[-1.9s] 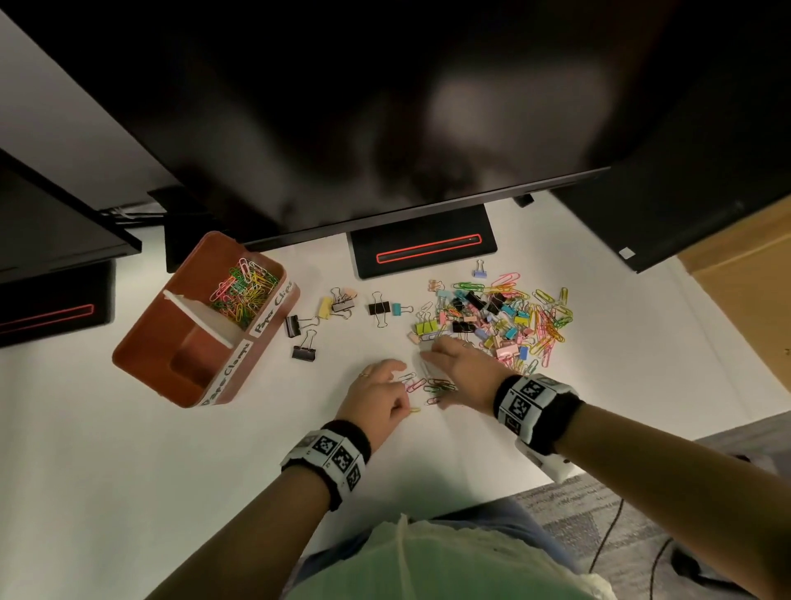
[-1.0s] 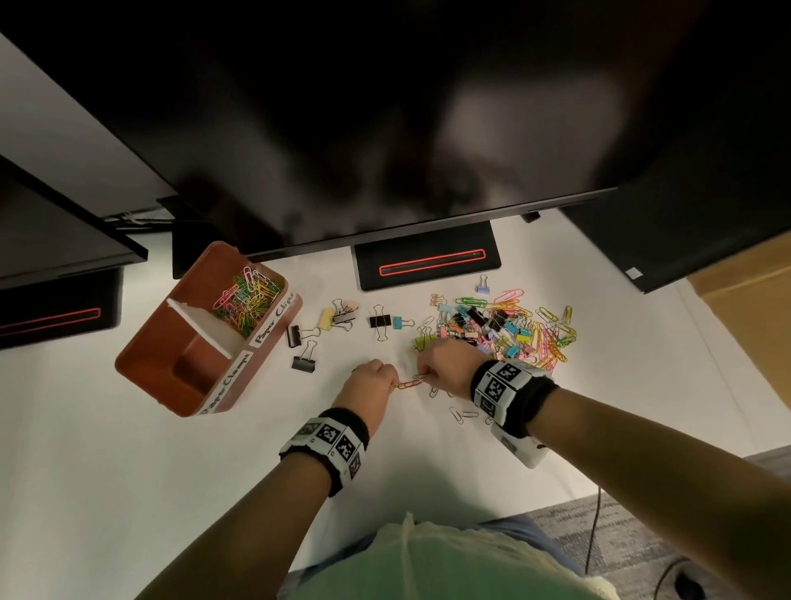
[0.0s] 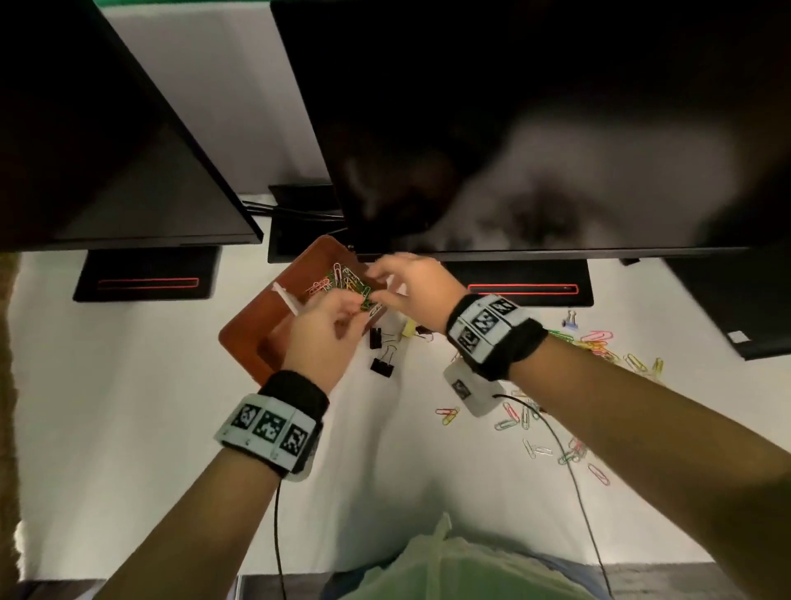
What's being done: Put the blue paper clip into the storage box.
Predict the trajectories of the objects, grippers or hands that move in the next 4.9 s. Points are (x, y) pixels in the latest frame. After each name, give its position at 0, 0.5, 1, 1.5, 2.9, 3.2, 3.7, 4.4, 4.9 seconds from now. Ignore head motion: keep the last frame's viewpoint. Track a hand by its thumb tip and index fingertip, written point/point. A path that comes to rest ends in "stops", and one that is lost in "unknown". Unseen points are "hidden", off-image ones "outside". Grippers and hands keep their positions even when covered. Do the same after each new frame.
yellow and red paper clips: (447, 414) (444, 411) (441, 410) (436, 414) (490, 414) (489, 415) (490, 393) (457, 394) (449, 398)
blue paper clip bunch: hidden hidden hidden hidden (527, 393) (523, 394) (527, 394) (518, 393) (504, 388)
left hand: (364, 315)/(365, 300) (457, 418)/(451, 396) (442, 407)/(444, 406) (441, 415)/(443, 412) (499, 410)/(499, 409) (499, 411)/(506, 401) (508, 396)/(509, 382) (469, 394)/(465, 389) (457, 395)/(450, 389)
right hand: (373, 297)/(368, 276) (476, 370)/(458, 363) (481, 354)/(472, 343) (480, 360)/(484, 361) (536, 404)/(529, 386) (540, 403)/(538, 401) (540, 400)/(534, 396) (539, 406)/(536, 399) (523, 398)/(520, 393)

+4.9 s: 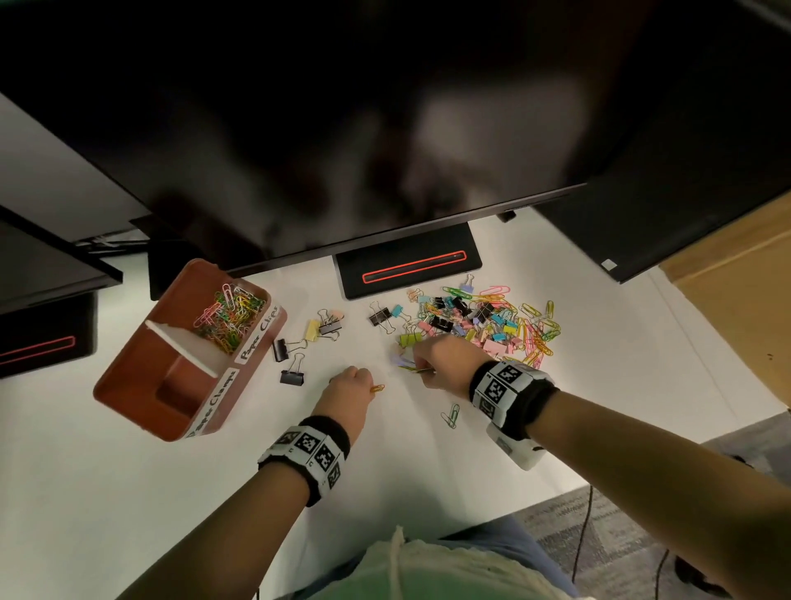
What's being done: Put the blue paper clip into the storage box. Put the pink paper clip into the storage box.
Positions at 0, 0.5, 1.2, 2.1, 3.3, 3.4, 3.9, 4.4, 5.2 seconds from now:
yellow and red paper clips: (377, 388) (193, 301) hidden hidden hidden hidden hidden hidden hidden
blue paper clip bunch: (410, 366) (205, 292) hidden hidden hidden hidden hidden hidden hidden
pink paper clip: hidden hidden (491, 378) (491, 378) (491, 378) (491, 378) (476, 383) (469, 383) (467, 390)
pink paper clip bunch: hidden hidden hidden hidden (528, 391) (528, 391) (528, 391) (513, 376) (501, 384)
left hand: (372, 385)/(366, 381) (196, 303)/(197, 306) (391, 365)/(385, 345) (449, 403)/(450, 404) (499, 394)/(493, 364) (498, 389)/(491, 366) (477, 385)/(472, 377) (468, 384)/(460, 380) (460, 384)/(456, 381)
right hand: (428, 371)/(426, 367) (231, 300)/(230, 295) (470, 358)/(457, 334) (506, 389)/(494, 371) (532, 367)/(524, 367) (532, 367)/(525, 365) (540, 378)/(531, 377) (523, 380)/(518, 382) (515, 376)/(511, 378)

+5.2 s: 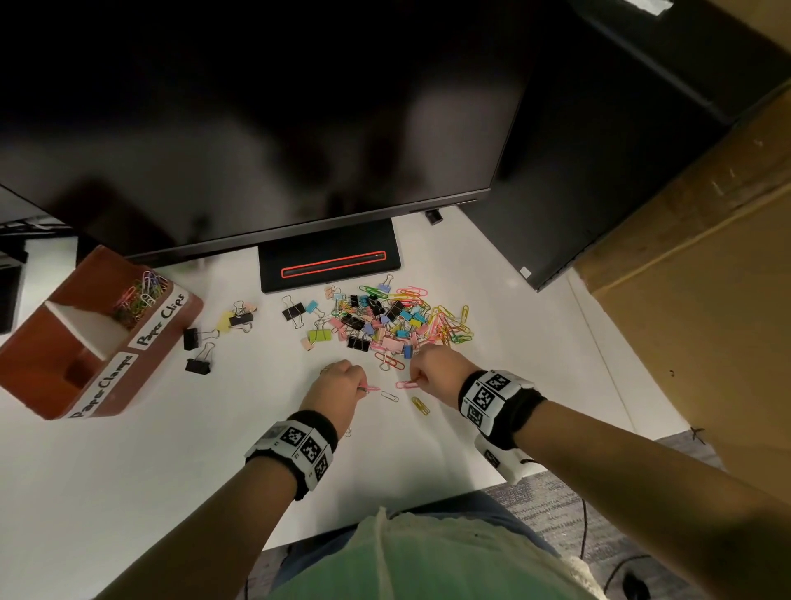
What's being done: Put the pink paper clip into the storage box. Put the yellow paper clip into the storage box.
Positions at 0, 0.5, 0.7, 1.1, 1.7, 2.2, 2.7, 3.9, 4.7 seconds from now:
pink paper clip: (371, 388) (319, 354) (182, 299) hidden hidden hidden hidden hidden hidden
pink paper clip bunch: (407, 385) (385, 376) (278, 319) (102, 285) hidden hidden hidden hidden hidden
yellow paper clip: (419, 405) (419, 405) (419, 405) (419, 405) (419, 405) hidden hidden (438, 345) (459, 329)
left hand: (362, 383)/(362, 379) (315, 355)/(314, 352) (186, 306)/(178, 307) (101, 301)/(87, 283) (287, 383)/(275, 379) (348, 414)/(339, 408) (330, 401)/(333, 390) (388, 386)/(394, 378) (427, 365)/(424, 329)
right hand: (416, 377)/(415, 380) (393, 371)/(384, 369) (274, 317)/(269, 314) (98, 299)/(100, 273) (367, 381)/(369, 365) (416, 401)/(415, 400) (428, 393)/(424, 392) (442, 347)/(441, 346) (464, 336)/(455, 322)

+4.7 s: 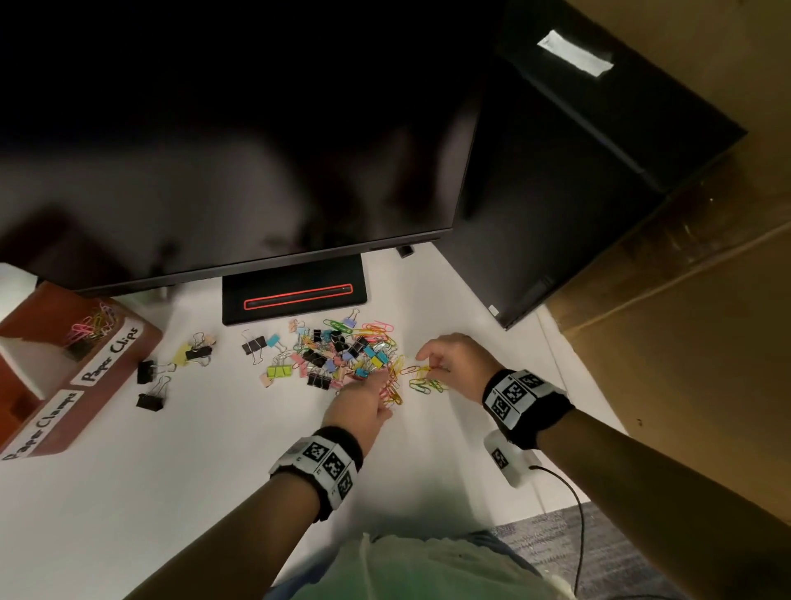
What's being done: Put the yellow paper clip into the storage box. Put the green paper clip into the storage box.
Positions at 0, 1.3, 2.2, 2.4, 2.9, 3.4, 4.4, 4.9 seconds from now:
yellow paper clip: (423, 369) (292, 356) hidden hidden hidden hidden hidden hidden
left hand: (388, 406)/(388, 367) (233, 362)/(227, 362) (91, 318)/(108, 316) (235, 336)/(242, 323) (311, 370)/(314, 349) (296, 355)/(312, 333) (266, 346)/(269, 328) (295, 355)/(298, 346)
right hand: (427, 376)/(419, 361) (302, 353)/(293, 350) (194, 350)/(195, 342) (324, 346)/(325, 326) (341, 370)/(340, 351) (344, 329)/(329, 321) (337, 323)/(335, 321) (325, 329)/(321, 329)

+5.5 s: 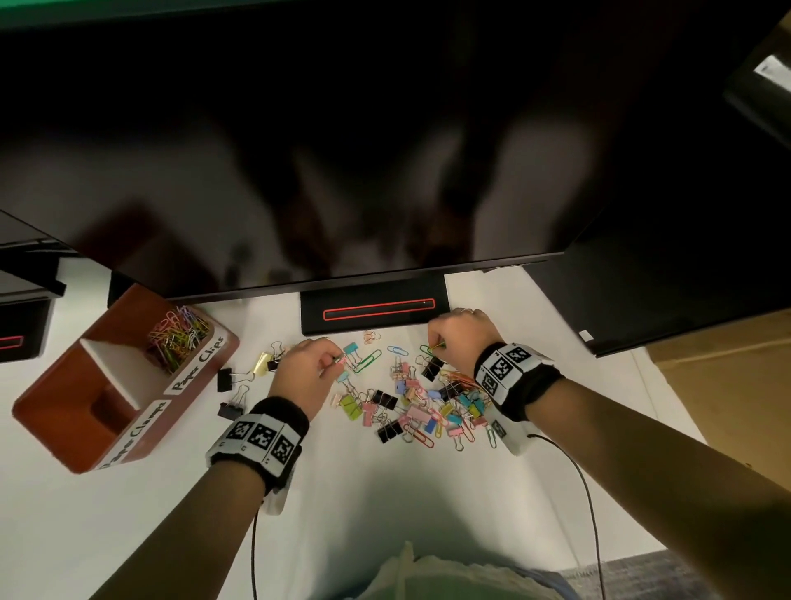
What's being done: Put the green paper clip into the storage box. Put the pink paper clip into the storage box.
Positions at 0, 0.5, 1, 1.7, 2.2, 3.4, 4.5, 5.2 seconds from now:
green paper clip: (367, 360) (367, 360) (367, 360) (367, 360) (366, 364) (367, 372) (176, 353) hidden
left hand: (341, 361)/(340, 356) (351, 371)/(348, 354) (339, 367)/(333, 355) (345, 359)/(344, 355) (363, 364)/(361, 356) (360, 368)/(359, 363) (194, 349)/(192, 349) (172, 353)/(178, 332)
right hand: (435, 340)/(430, 341) (429, 345)/(424, 345) (431, 348)/(421, 355) (408, 354)/(395, 353) (418, 351)/(415, 346) (426, 379)/(413, 376) (331, 345)/(325, 347) (239, 349)/(237, 341)

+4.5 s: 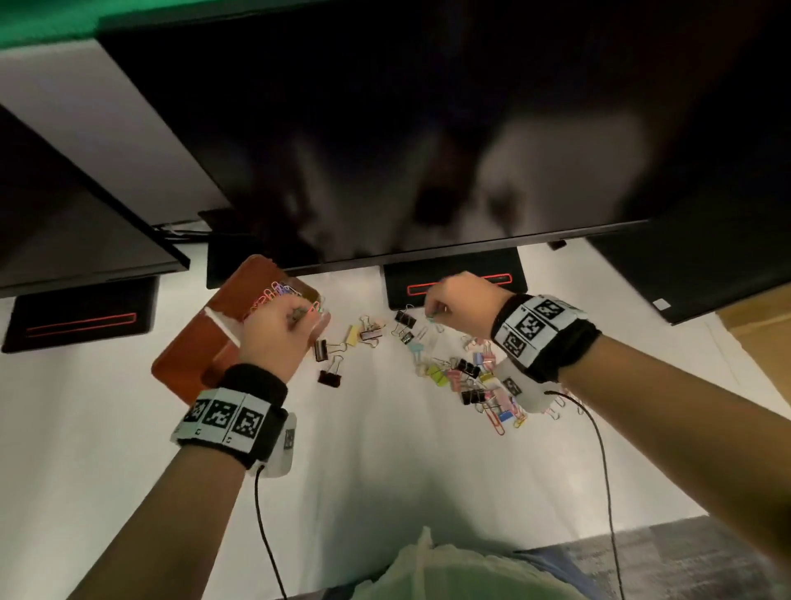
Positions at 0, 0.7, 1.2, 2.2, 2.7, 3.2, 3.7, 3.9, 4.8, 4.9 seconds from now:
left hand: (316, 311)/(313, 312) (306, 311)/(305, 294) (453, 386)/(448, 356) (412, 363)/(418, 351) (404, 376)/(409, 347) (427, 352)/(414, 349) (405, 364)/(397, 363) (408, 364)/(404, 364) (446, 364)/(444, 366) (440, 370)/(440, 370)
right hand: (435, 309)/(426, 312) (355, 311)/(350, 305) (467, 386)/(468, 358) (513, 327)/(508, 312) (492, 376)/(502, 377) (489, 365)/(487, 356) (485, 343)/(485, 341) (467, 347)/(464, 348) (486, 355)/(483, 354) (491, 350)/(489, 347)

